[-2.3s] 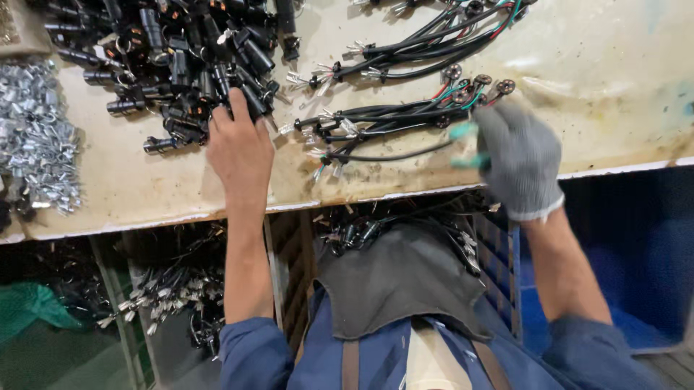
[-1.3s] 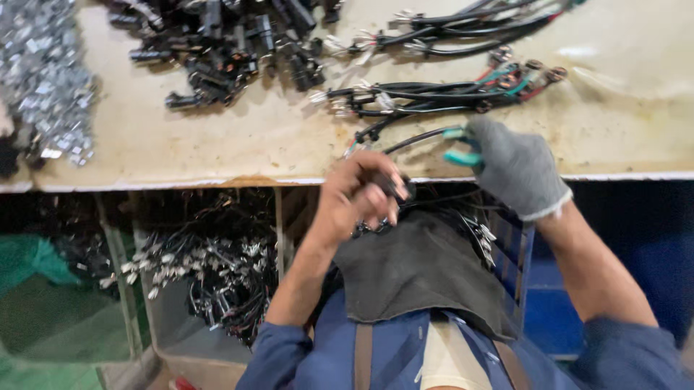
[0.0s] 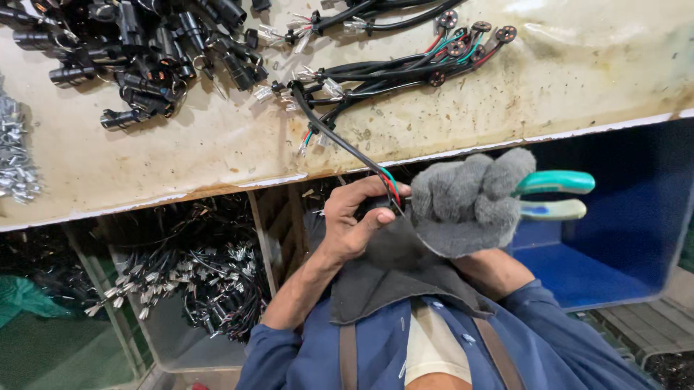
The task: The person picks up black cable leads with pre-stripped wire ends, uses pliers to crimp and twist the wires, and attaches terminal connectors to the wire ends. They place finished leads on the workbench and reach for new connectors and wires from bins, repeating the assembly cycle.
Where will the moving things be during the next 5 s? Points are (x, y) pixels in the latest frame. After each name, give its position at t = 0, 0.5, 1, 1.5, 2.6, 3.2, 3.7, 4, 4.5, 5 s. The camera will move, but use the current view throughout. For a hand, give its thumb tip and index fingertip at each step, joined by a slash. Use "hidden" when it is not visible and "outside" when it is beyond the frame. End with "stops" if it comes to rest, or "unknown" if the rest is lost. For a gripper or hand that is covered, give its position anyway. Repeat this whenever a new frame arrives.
teal-handled pliers: (531, 197) (482, 82) (450, 153) (442, 158) (498, 115) (491, 130) (458, 136) (441, 184) (440, 166) (550, 184)
black cable lead: (342, 143) (430, 200) hidden hidden hidden hidden hidden hidden hidden hidden
black cable lead: hidden hidden (377, 100) (368, 99) (345, 132) (432, 223) hidden hidden hidden hidden
black cable lead: hidden hidden hidden hidden hidden (391, 103) (376, 112) (364, 145) (320, 153) (334, 152)
black key switch barrel: hidden hidden (218, 99) (354, 181) (376, 197) (348, 209) hidden hidden hidden hidden
black key switch barrel: hidden hidden (241, 74) (241, 74) (241, 74) (241, 70) (245, 131) (342, 186) (378, 201) (387, 207)
left hand: (399, 212)/(397, 180) (357, 191)/(366, 169) (243, 110)/(221, 92) (372, 180)/(374, 175) (400, 209)/(395, 169) (272, 117)/(253, 83) (281, 122)/(251, 110) (351, 200)/(349, 172) (394, 208)/(388, 178) (403, 216)/(400, 186)
right hand: (438, 175)/(446, 164) (479, 53)/(474, 47) (468, 128)/(457, 102) (437, 152)/(437, 129) (415, 156)/(424, 162) (486, 126)/(491, 108) (460, 135)/(469, 121) (435, 200)/(439, 190) (393, 196)/(400, 179) (452, 181)/(453, 166)

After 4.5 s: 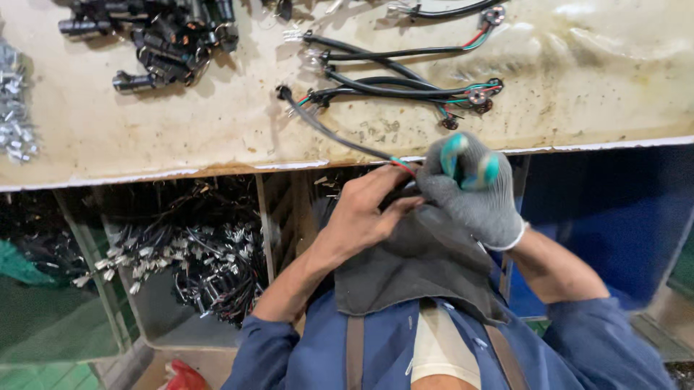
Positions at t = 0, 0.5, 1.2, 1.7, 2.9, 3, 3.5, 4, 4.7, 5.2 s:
teal-handled pliers: (468, 166) (583, 195) (446, 130) (434, 133) (530, 134) (527, 120) (474, 88) (448, 126) (422, 204) (428, 188)
black cable lead: (345, 141) (361, 141) (447, 201) hidden hidden hidden hidden hidden hidden hidden
black cable lead: (390, 67) (390, 67) (385, 63) (385, 64) (399, 107) (398, 108) (443, 229) hidden hidden hidden
black cable lead: hidden hidden hidden hidden hidden hidden (391, 80) (393, 95) (374, 91) (366, 101)
black key switch barrel: (399, 195) (409, 202) (379, 200) (363, 199) hidden hidden hidden hidden hidden hidden
black key switch barrel: hidden hidden hidden hidden (391, 193) (396, 195) (381, 196) (368, 198) hidden hidden
left hand: (413, 204)/(412, 173) (422, 213)/(425, 182) (388, 195)/(398, 173) outside (408, 203)/(404, 176) (406, 204)/(403, 161) (394, 211)/(397, 182) outside (415, 189)/(419, 149) (405, 198)/(415, 155)
right hand: (416, 192)/(426, 176) (481, 183)/(483, 168) (451, 130)/(453, 112) (432, 138)/(445, 116) (473, 156)/(482, 153) (463, 142)/(475, 131) (461, 73)/(464, 51) (455, 130)/(457, 114) (426, 194)/(430, 172) (426, 176)/(428, 158)

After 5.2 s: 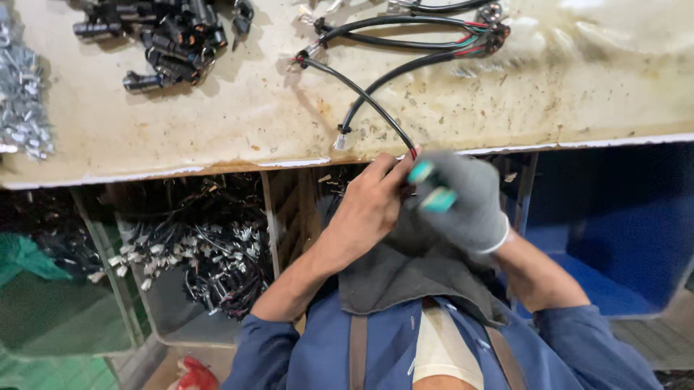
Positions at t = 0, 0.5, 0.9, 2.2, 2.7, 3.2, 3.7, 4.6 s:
teal-handled pliers: (430, 186) (475, 148) (574, 179) (474, 115) (518, 134) (493, 140) (498, 115) (563, 138)
black cable lead: (369, 100) (381, 97) (378, 117) (439, 190) hidden hidden hidden hidden
black cable lead: (396, 71) (396, 71) (396, 71) (395, 83) (414, 93) (419, 92) (379, 121) (361, 151)
black key switch barrel: (406, 188) (415, 184) (403, 202) (376, 193) hidden hidden hidden hidden
black key switch barrel: hidden hidden hidden hidden (271, 37) (392, 174) (394, 171) (412, 202)
left hand: (407, 197)/(417, 153) (419, 198)/(421, 159) (418, 215)/(421, 183) unknown
right hand: (429, 175)/(431, 156) (432, 169)/(439, 154) (493, 169)/(491, 173) (492, 125)/(480, 85) (509, 128)/(512, 110) (503, 138)/(494, 115) (453, 137)/(459, 119) (471, 157)/(473, 128)

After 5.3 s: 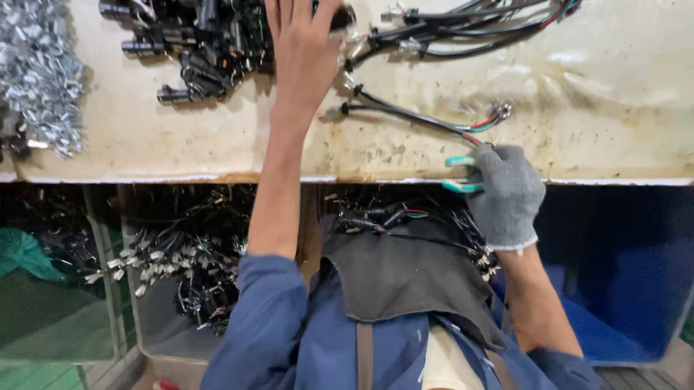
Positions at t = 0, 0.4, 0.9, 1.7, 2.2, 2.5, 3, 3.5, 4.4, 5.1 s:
teal-handled pliers: (468, 174) (512, 153) (447, 249) (523, 153) (477, 154) (468, 155) (473, 157) (472, 149) (438, 243) (551, 187)
black cable lead: (418, 118) (415, 112) (366, 157) (423, 158) hidden hidden hidden hidden hidden hidden
black cable lead: (423, 117) (423, 117) (423, 117) (423, 117) (405, 115) (422, 122) (409, 115) (413, 105) (381, 133) (373, 154)
black key switch barrel: (339, 18) (393, 183) (409, 214) hidden hidden hidden hidden hidden hidden hidden
black key switch barrel: hidden hidden hidden hidden (312, 1) (430, 72) hidden hidden hidden hidden
black key switch barrel: hidden hidden hidden hidden hidden hidden hidden (270, 66) (402, 199) (409, 211)
left hand: (345, 33)/(335, 7) (406, 187)/(412, 168) (427, 219)/(427, 202) (410, 248)/(435, 197) outside (416, 84)/(442, 58) (378, 38)/outside (298, 84)/(267, 71) (409, 200)/(420, 182) (421, 218)/(422, 186)
right hand: (471, 165)/(478, 152) (474, 160)/(481, 154) (436, 218)/(433, 207) (473, 155)/(482, 153) (477, 143)/(486, 126) (469, 150)/(487, 135) (474, 156)/(491, 136) (478, 144)/(487, 137) (435, 215)/(434, 206) (492, 195)/(493, 192)

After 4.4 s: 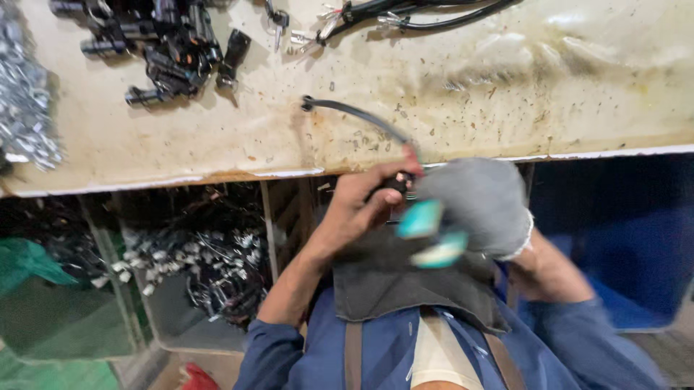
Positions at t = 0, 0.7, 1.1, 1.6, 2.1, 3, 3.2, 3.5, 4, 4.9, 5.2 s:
teal-handled pliers: (432, 232) (550, 166) outside outside outside (459, 139) (461, 144) (446, 139) (436, 217) (540, 174) (500, 106)
black cable lead: (367, 117) (360, 140) (441, 201) hidden hidden hidden hidden hidden hidden hidden hidden
black cable lead: hidden hidden hidden hidden hidden (401, 67) (413, 69) (394, 67) (370, 89) (366, 103) (367, 106)
black key switch barrel: (393, 186) (400, 200) hidden hidden hidden hidden hidden hidden hidden hidden hidden
black key switch barrel: hidden hidden hidden hidden (258, 96) (339, 164) (374, 169) (388, 175) (390, 179) (390, 192) (378, 196)
bunch of black cable leads: outside outside outside outside (467, 4) stops
left hand: (399, 188)/(411, 167) (413, 206)/(413, 172) (368, 198)/(380, 151) (182, 22)/outside (274, 101)/(242, 74) (354, 158)/(361, 158) (380, 169)/(385, 157) (391, 179)/(405, 161) (404, 179)/(410, 164) (398, 192)/(400, 173) (399, 206)/(395, 154)
right hand: (427, 202)/(425, 194) (486, 179)/(487, 175) outside outside outside (461, 142)/(457, 107) (466, 135)/(466, 118) (453, 141)/(454, 117) (416, 199)/(417, 188) (474, 165)/(481, 167) (430, 111)/(440, 100)

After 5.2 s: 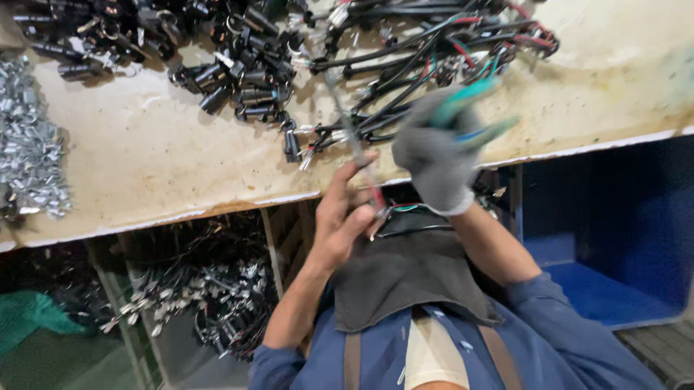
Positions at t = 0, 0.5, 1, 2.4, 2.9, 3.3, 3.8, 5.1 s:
teal-handled pliers: (468, 117) (444, 41) (436, 148) (435, 219) (458, 191) (511, 166) outside (456, 189)
black cable lead: (349, 130) (439, 244) (419, 228) hidden hidden hidden hidden hidden
black cable lead: hidden (389, 43) (365, 113) (322, 138) (322, 141) (337, 139) (462, 236) hidden
black key switch barrel: (369, 211) (367, 222) (345, 226) hidden hidden hidden hidden hidden
black key switch barrel: (291, 144) (291, 144) (291, 144) (291, 144) (291, 144) (291, 144) (291, 144) (393, 196)
left hand: (390, 219)/(381, 171) (360, 233)/(370, 212) (263, 96)/(249, 78) (383, 176)/(398, 184) (376, 173)/(395, 188) (396, 181)/(397, 180) (358, 187)/(344, 161) (407, 203)/(401, 179)
right hand: (406, 128)/(414, 117) (457, 38)/(462, 32) (443, 153)/(441, 130) (410, 200)/(407, 199) (416, 186)/(422, 180) (464, 180)/(465, 177) outside (434, 180)/(430, 176)

